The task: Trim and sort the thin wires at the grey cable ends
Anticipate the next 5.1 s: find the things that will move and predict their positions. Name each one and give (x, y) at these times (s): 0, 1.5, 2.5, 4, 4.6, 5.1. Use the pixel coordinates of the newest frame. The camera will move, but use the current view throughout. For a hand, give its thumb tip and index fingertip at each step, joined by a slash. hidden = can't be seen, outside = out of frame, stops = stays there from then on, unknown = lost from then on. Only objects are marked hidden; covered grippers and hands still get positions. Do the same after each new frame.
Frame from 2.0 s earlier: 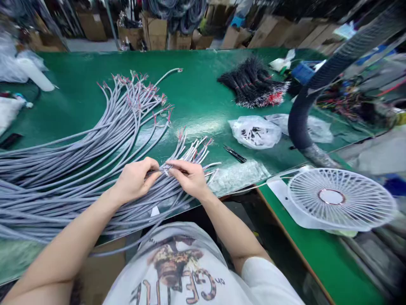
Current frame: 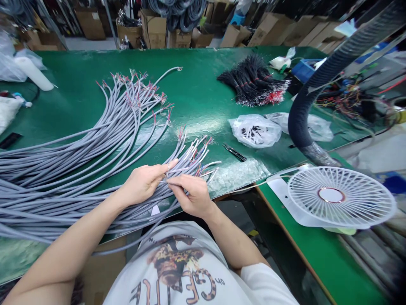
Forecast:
left hand: (161, 175)/(176, 161) (170, 175)/(173, 168) (169, 175)/(173, 168) (169, 175)/(172, 164) (173, 182)/(177, 168) (149, 158)/(153, 152)
right hand: (172, 185)/(165, 186) (177, 174)/(168, 174) (177, 174)/(169, 174) (177, 172)/(169, 172) (203, 146)/(200, 144) (175, 165)/(175, 171)

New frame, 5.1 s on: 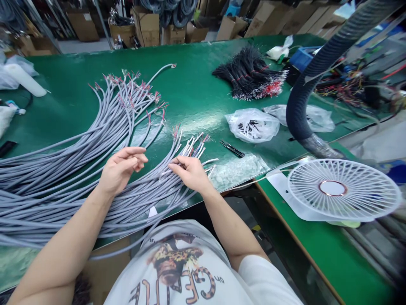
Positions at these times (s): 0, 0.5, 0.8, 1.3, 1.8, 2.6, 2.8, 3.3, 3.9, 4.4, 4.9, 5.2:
grey cable with stripped end: (162, 174) (159, 177) (156, 170) (152, 167) (143, 158) (147, 162) (147, 162) (148, 162) (148, 162) (148, 162) (151, 168) (151, 168)
thin black sleeve tube: hidden (174, 166) (177, 156) (177, 150) (172, 152) (162, 168) (161, 168) (162, 168) (161, 167) (172, 159) (163, 167) (164, 162)
left hand: (141, 161)/(146, 153) (161, 183)/(159, 187) (160, 179)/(162, 178) (155, 172)/(155, 170) (145, 159)/(147, 164) (152, 164)/(152, 163) (152, 165)/(152, 163) (153, 165)/(153, 163) (152, 166)/(149, 160) (150, 162)/(149, 161) (153, 170)/(152, 167) (152, 171)/(150, 168)
right hand: (169, 165)/(170, 171) (165, 171)/(164, 172) (165, 163)/(167, 166) (170, 149)/(173, 155) (176, 154)/(166, 158) (165, 173)/(157, 170) (166, 173)/(158, 170) (166, 172)/(157, 171) (165, 172)/(156, 170) (177, 162)/(168, 161) (148, 176)/(153, 166) (151, 170)/(155, 165)

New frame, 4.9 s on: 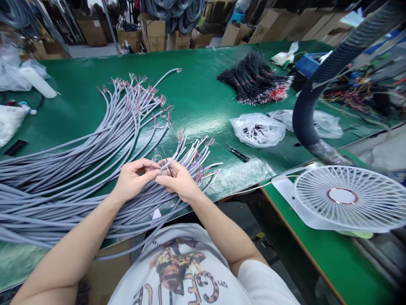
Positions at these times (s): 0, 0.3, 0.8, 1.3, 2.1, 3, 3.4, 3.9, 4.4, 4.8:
grey cable with stripped end: (157, 170) (157, 170) (153, 167) (152, 169) (148, 167) (152, 166) (155, 171) (151, 163) (151, 168) (148, 165)
thin black sleeve tube: (169, 169) (170, 164) (170, 165) (169, 165) (197, 160) (174, 163) (172, 163) (190, 164) (174, 161) (176, 169)
left hand: (159, 172)/(158, 169) (158, 173)/(156, 171) (148, 166)/(147, 165) (140, 162)/(138, 163) (136, 155)/(132, 159) (157, 170)/(160, 160) (158, 170)/(164, 165) (151, 162)/(147, 176) (145, 161)/(143, 162) (131, 150)/(131, 157)
right hand: (155, 178)/(159, 168) (158, 172)/(161, 167) (158, 165)/(161, 165) (157, 166)/(158, 166) (176, 160)/(177, 158) (159, 168)/(162, 172) (155, 176)/(162, 177) (171, 169)/(173, 170) (160, 161)/(157, 165) (173, 154)/(172, 164)

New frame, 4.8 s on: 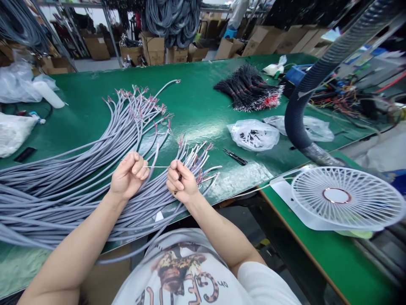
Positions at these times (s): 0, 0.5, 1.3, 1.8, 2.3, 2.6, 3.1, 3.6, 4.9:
grey cable with stripped end: (152, 168) (152, 169) (155, 171) (162, 169) (165, 167) (173, 167) (172, 173) (178, 181) (181, 191)
black thread snips: (236, 158) (236, 158) (236, 158) (236, 158) (236, 156) (236, 155) (213, 178) (196, 187) (193, 193)
thin black sleeve tube: (178, 171) (168, 171) (170, 171) (188, 168) hidden hidden hidden hidden hidden
left hand: (137, 154)/(137, 160) (141, 156)/(141, 163) (146, 157)/(140, 169) (163, 173)/(160, 170) (166, 173)/(164, 169) (176, 171)/(174, 169) (175, 173)/(174, 175) (178, 183)/(178, 184) (182, 192)/(181, 197)
right hand: (175, 158)/(174, 167) (158, 175)/(153, 164) (159, 172)/(160, 182) (181, 166)/(181, 173) (227, 153)/(226, 150) (237, 158)/(237, 156) (212, 181)/(207, 184) (194, 188)/(192, 193) (194, 194)/(191, 194)

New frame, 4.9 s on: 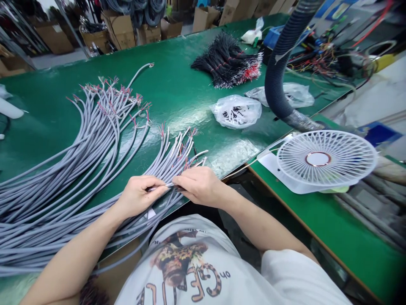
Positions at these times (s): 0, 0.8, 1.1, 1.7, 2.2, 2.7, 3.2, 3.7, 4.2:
grey cable with stripped end: (165, 186) (162, 188) (164, 191) (161, 181) (164, 184) (156, 171) (147, 168) (149, 175) (150, 177)
black thread snips: (177, 186) (174, 186) (176, 184) (180, 178) (178, 176) (176, 178) (177, 173) (187, 161) (165, 170)
left hand: (166, 187)/(166, 192) (163, 189)/(163, 193) (165, 191)/(162, 197) (160, 180)/(161, 184) (166, 186)/(166, 189) (156, 173)/(157, 168) (153, 172)/(153, 164) (151, 182)/(152, 169) (154, 181)/(156, 177)
right hand: (178, 186)/(176, 187) (180, 187)/(172, 187) (180, 190)/(180, 194) (166, 186)/(166, 190) (170, 181)/(173, 185) (164, 176)/(162, 178) (165, 174)/(166, 178) (169, 166)/(170, 170) (159, 169)/(157, 171)

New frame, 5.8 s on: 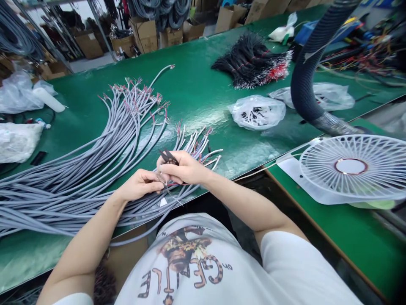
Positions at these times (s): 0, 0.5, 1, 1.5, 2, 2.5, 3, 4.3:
grey cable with stripped end: (159, 181) (160, 177) (158, 171) (156, 168) (146, 175) (157, 168) (157, 169) (157, 175)
black thread snips: (169, 159) (181, 156) (182, 151) (183, 147) (153, 166) (171, 172) (165, 169) (172, 172)
left hand: (165, 186)/(161, 192) (164, 179)/(166, 181) (164, 171)/(157, 164) (159, 168)/(156, 170) (158, 170)/(155, 178) (158, 167)/(159, 167) (157, 168)/(158, 170) (162, 176)/(162, 175)
right hand: (159, 168)/(163, 173) (167, 163)/(170, 169) (162, 189)/(158, 192) (169, 146)/(171, 153) (148, 168)/(148, 173) (169, 176)/(171, 171) (167, 173)/(169, 168) (171, 171)/(164, 169)

